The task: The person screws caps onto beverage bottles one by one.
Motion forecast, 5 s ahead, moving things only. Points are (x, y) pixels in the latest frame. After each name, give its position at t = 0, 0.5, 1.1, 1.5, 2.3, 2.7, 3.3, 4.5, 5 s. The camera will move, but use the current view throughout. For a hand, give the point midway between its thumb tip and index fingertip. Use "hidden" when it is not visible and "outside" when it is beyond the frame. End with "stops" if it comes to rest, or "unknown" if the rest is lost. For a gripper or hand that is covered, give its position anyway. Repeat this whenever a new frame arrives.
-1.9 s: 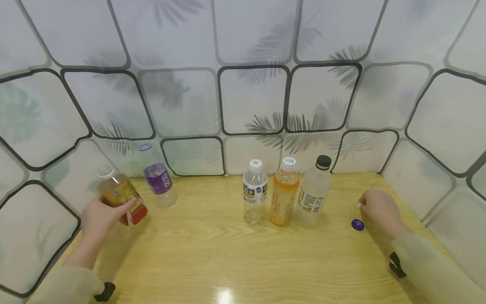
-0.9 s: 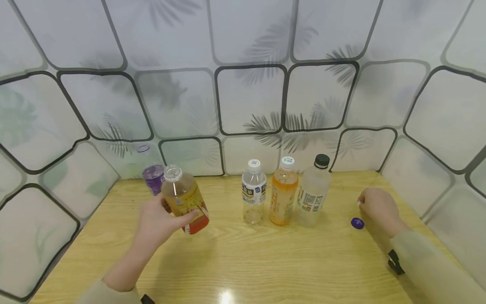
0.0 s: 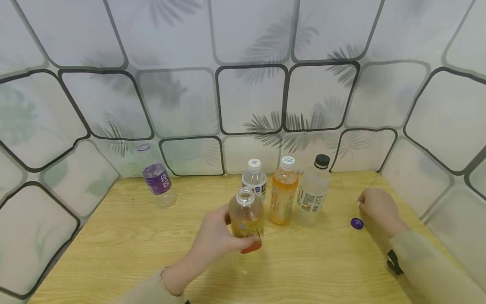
tea bottle with yellow and red label: (247, 221) (260, 231) (267, 239) stops
white bottle cap: (359, 203) (359, 203) (359, 204) (359, 204) (359, 204) (359, 204) (356, 201) (350, 177) (329, 180)
left hand: (255, 225) (268, 235) (273, 240) (274, 245) stops
right hand: (360, 203) (360, 203) (360, 203) (360, 203) (359, 204) (361, 205) (357, 202) (348, 177) (328, 182)

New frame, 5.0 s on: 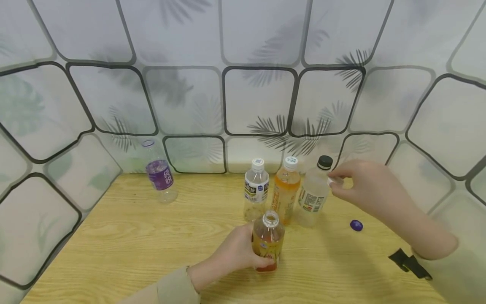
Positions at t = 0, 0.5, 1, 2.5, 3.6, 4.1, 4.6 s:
white bottle cap: (331, 182) (304, 188) (282, 202) (267, 220) stops
right hand: (330, 183) (303, 190) (281, 204) (264, 220) (265, 215) (266, 220) (268, 223)

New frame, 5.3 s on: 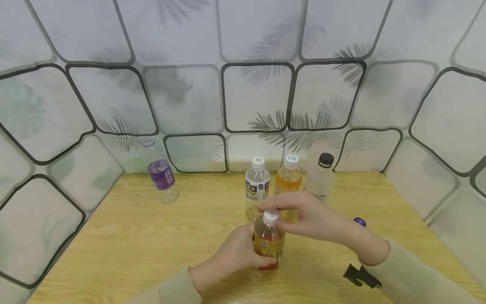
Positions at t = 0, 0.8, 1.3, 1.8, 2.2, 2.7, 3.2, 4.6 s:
right hand: (265, 216) (264, 210) (267, 216) (270, 219) (264, 217) (263, 218) (265, 218) (275, 240)

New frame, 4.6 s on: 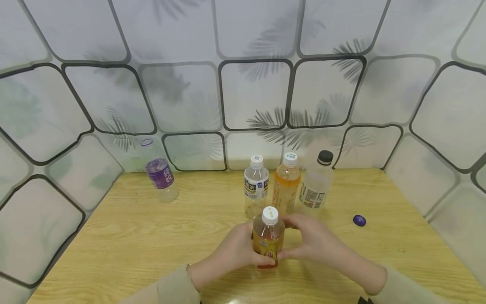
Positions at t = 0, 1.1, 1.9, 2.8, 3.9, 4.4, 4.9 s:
tea bottle with yellow and red label: (268, 239) (268, 239) (264, 239) (240, 220) (220, 197) (223, 196) (226, 194)
white bottle cap: (270, 215) (270, 215) (266, 215) (236, 194) (216, 174) (219, 174) (224, 170)
left hand: (274, 244) (273, 247) (266, 247) (242, 232) (220, 207) (222, 205) (224, 202)
right hand: (275, 238) (271, 245) (268, 247) (248, 223) (231, 207) stops

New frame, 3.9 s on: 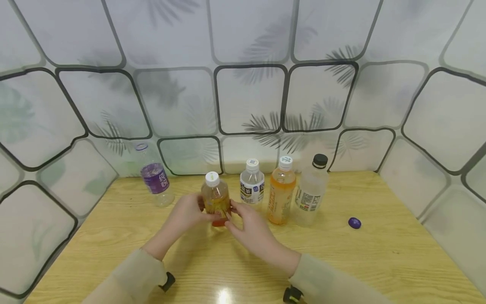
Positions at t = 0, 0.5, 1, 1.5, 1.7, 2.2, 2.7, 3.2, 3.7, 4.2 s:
white bottle cap: (212, 178) (215, 178) (220, 174) stops
left hand: (216, 211) (218, 209) (220, 206) (221, 204) (221, 204) (221, 207) (207, 212) (185, 222) (164, 219) (145, 206)
right hand: (228, 211) (227, 213) (228, 213) (228, 212) (228, 213) (231, 217) (242, 231) (264, 242) (283, 248) (308, 246)

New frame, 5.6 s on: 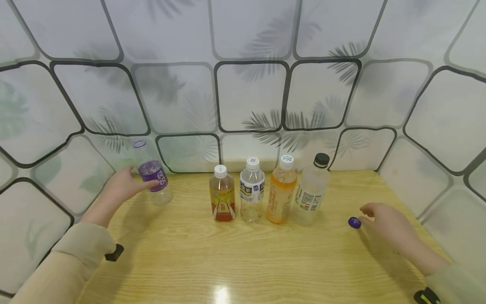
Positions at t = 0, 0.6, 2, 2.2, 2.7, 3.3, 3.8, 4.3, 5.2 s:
clear bottle with purple label: (153, 174) (153, 173) (153, 175) (153, 175) (151, 177) (161, 186) (171, 196) (182, 207) (225, 220)
left hand: (144, 174) (153, 172) (154, 171) (154, 171) (153, 173) (164, 182) (177, 193) (189, 205) (231, 220)
right hand: (360, 214) (353, 220) stops

